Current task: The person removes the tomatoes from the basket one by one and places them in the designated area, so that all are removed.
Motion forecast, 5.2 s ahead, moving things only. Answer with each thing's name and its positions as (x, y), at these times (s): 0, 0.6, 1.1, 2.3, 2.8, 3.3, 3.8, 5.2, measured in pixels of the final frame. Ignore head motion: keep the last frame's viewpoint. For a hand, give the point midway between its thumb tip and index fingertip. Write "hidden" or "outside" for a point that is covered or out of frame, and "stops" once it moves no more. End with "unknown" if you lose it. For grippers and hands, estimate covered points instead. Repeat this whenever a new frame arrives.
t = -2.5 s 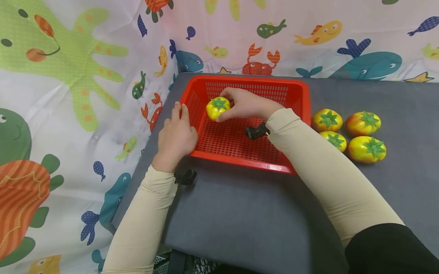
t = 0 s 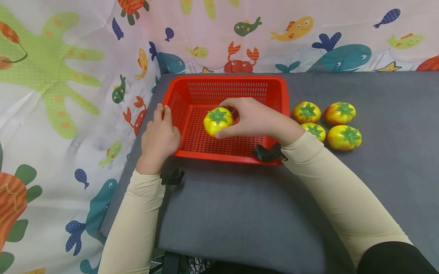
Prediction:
yellow toy tomato with green top: (218, 122) (232, 129) (248, 134) (286, 138) (304, 140) (325, 139) (340, 139) (349, 155)
right hand: (219, 124) (233, 131) (248, 136) (286, 138) (304, 141) (326, 140) (340, 139) (349, 156)

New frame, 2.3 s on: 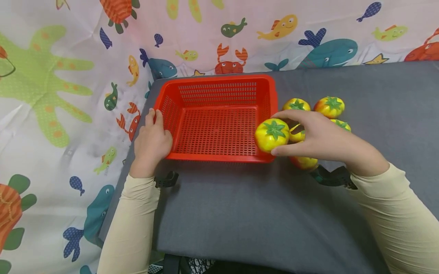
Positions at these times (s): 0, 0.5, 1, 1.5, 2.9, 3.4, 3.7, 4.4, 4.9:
yellow toy tomato with green top: (272, 135) (291, 137) (311, 134) (326, 133) (338, 149) (340, 153) (339, 154) (336, 156) hidden
right hand: (273, 135) (291, 137) (313, 135) (327, 133) (338, 150) (339, 152) (340, 154) (338, 157) unknown

